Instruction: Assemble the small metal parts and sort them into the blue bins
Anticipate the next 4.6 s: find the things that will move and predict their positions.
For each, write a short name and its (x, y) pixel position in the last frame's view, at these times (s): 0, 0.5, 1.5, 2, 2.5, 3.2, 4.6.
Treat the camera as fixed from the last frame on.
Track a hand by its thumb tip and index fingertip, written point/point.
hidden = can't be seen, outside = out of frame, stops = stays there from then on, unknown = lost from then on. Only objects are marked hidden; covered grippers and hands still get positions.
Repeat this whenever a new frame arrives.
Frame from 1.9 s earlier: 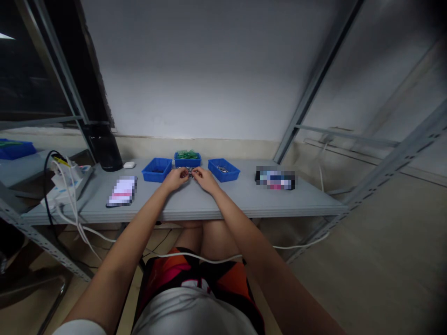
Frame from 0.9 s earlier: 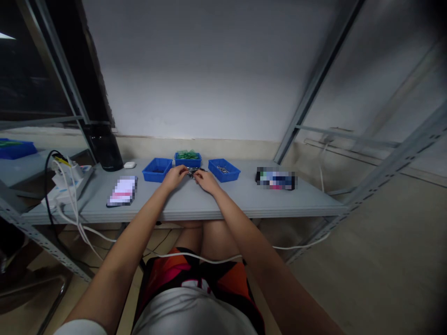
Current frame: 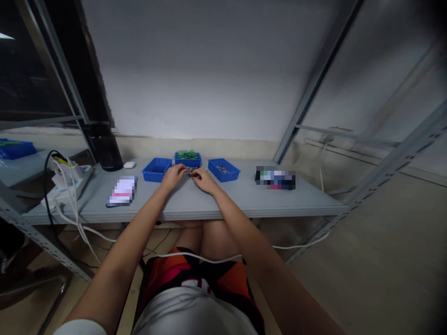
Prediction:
left hand: (187, 170)/(188, 171) (187, 170)/(188, 171) (184, 175)/(186, 171) (183, 178)/(186, 175) (184, 180)/(186, 181) (187, 179)/(188, 178) (188, 176)/(189, 176)
right hand: (194, 178)/(190, 176) (192, 175)/(190, 176) (196, 170)/(192, 176) (202, 167)/(207, 157) (201, 179)/(198, 178) (199, 174)/(195, 173) (194, 173)/(192, 175)

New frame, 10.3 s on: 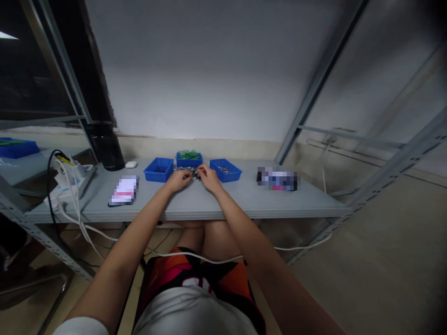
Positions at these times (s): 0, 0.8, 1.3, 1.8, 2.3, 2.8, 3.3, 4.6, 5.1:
left hand: (191, 177)/(193, 179) (190, 169)/(191, 169) (191, 173)/(190, 173) (191, 175)/(191, 175) (189, 173)/(190, 174) (191, 172)/(192, 172) (191, 177)/(192, 178) (194, 175)/(194, 176) (192, 179)/(192, 180)
right hand: (198, 170)/(196, 170) (195, 173)/(193, 174) (194, 174)/(192, 174) (195, 173)/(193, 175) (197, 171)/(195, 174) (194, 177)/(191, 179) (197, 170)/(196, 172) (194, 177)/(191, 180) (194, 175)/(192, 177)

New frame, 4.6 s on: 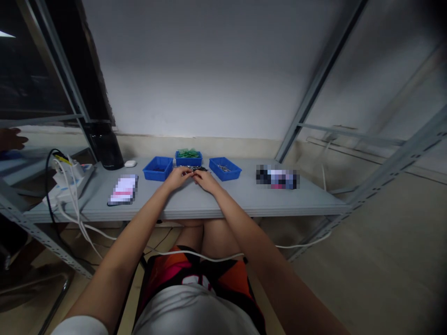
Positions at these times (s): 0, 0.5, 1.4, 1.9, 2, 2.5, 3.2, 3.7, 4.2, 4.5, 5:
left hand: (193, 174)/(194, 174) (191, 178)/(192, 179) (188, 170)/(190, 172) (188, 172)/(189, 173) (187, 175)/(189, 176) (189, 177)/(191, 178) (188, 169)/(190, 170) (187, 170)/(187, 164) (186, 174)/(188, 172) (185, 176)/(188, 175) (186, 177)/(188, 177)
right hand: (193, 176)/(191, 179) (193, 173)/(191, 175) (195, 175)/(193, 177) (196, 175)/(194, 175) (197, 174)/(195, 174) (195, 170)/(194, 170) (196, 176)/(191, 174) (201, 167)/(199, 166) (206, 175)/(204, 171) (207, 178)/(203, 176) (202, 178)/(199, 179)

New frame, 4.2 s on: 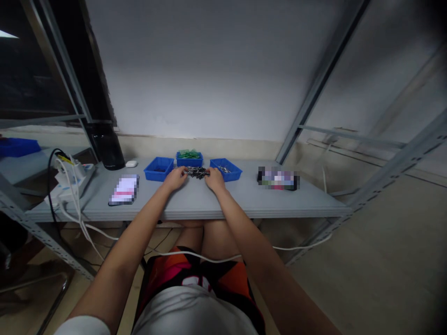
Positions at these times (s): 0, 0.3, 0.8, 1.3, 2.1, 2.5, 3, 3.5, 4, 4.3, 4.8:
left hand: (187, 175)/(189, 172) (186, 177)/(189, 176) (187, 177)/(189, 177) (189, 179)/(191, 180) (192, 182)/(193, 178) (193, 182)/(195, 175) (194, 181)/(195, 175) (193, 181)/(195, 174) (193, 178)/(193, 178) (191, 176)/(193, 177) (191, 174)/(192, 175)
right hand: (207, 176)/(204, 172) (208, 179)/(204, 176) (202, 179)/(200, 179) (199, 179)/(195, 178) (196, 179)/(193, 175) (195, 179)/(192, 175) (194, 178)/(192, 174) (194, 176)/(194, 176) (195, 174)/(195, 173) (195, 173)/(194, 173) (195, 174)/(194, 177)

